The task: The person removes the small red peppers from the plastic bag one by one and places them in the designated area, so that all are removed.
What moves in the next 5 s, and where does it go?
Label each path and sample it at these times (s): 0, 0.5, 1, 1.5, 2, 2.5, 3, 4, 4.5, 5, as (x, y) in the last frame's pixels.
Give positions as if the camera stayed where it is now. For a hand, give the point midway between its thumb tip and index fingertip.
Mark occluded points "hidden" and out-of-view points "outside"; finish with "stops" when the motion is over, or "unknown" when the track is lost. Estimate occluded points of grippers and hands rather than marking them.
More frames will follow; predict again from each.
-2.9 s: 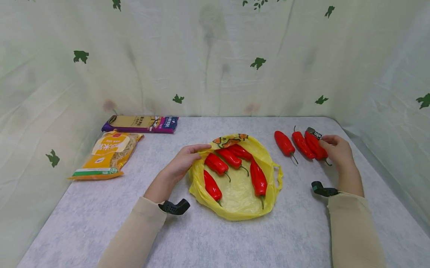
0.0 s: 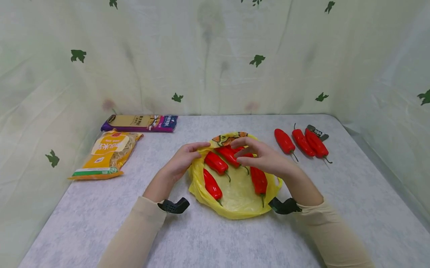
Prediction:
red pepper: (212, 185) (212, 185) (212, 185) (212, 186) (216, 181) (229, 167) (246, 149) (292, 129) (304, 138) (314, 150)
right hand: (227, 154) (213, 173) (206, 182) (204, 189) (211, 188) (224, 172) (244, 154) (288, 127) (299, 136) (309, 148)

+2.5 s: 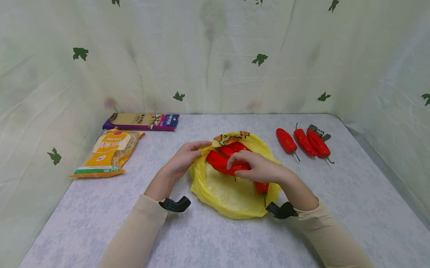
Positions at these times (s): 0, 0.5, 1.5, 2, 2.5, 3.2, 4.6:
red pepper: (230, 167) (248, 149) (295, 128) (307, 138) (317, 150) (317, 162) (318, 167)
right hand: (226, 171) (246, 153) (290, 127) (301, 135) (311, 148) (308, 159) (305, 158)

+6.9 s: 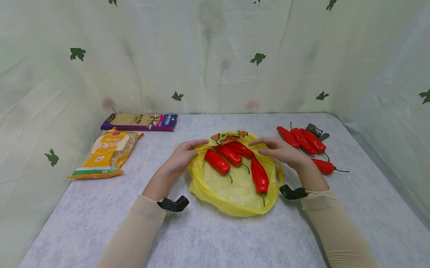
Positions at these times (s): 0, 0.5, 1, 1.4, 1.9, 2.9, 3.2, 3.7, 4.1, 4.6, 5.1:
yellow plastic bag: (234, 176) (233, 173) (228, 171) (227, 175) stops
left hand: (196, 148) (192, 142) (186, 138) (185, 135) (190, 131) (210, 149) (210, 155) (208, 158) (209, 162) (210, 165) (212, 160)

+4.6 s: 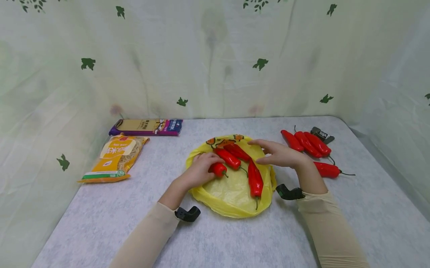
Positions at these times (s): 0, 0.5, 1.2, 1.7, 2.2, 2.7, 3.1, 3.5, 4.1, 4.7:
red pepper: (216, 169) (216, 163) (212, 152) (187, 133) (170, 135) (161, 139) (157, 142) (157, 147) (160, 151) (161, 156)
left hand: (214, 168) (216, 164) (213, 151) (187, 131) (167, 132) (156, 136) (153, 138) (154, 143) (154, 144) (159, 132)

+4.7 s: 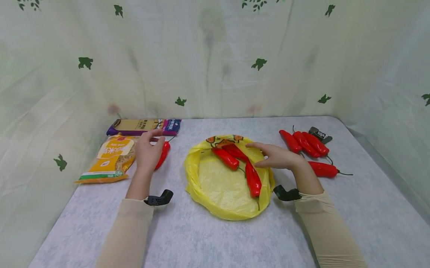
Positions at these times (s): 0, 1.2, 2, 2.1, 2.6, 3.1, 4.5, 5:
red pepper: (226, 159) (226, 159) (231, 161) (231, 161) (228, 161) (229, 163) (227, 154) (204, 139)
left hand: (157, 132) (225, 146) (228, 156) (227, 157) (224, 160) (224, 163) (224, 155) (201, 137)

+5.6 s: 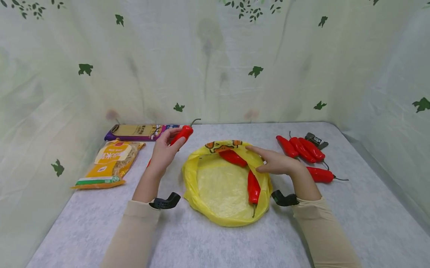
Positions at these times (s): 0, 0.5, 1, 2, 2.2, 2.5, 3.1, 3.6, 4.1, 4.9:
red pepper: (181, 136) (178, 143) (180, 148) (177, 149) (178, 149) (177, 152) stops
left hand: (177, 133) (172, 140) (175, 146) (174, 147) (174, 144) (176, 139) (187, 134) (202, 138) (222, 150) (243, 176)

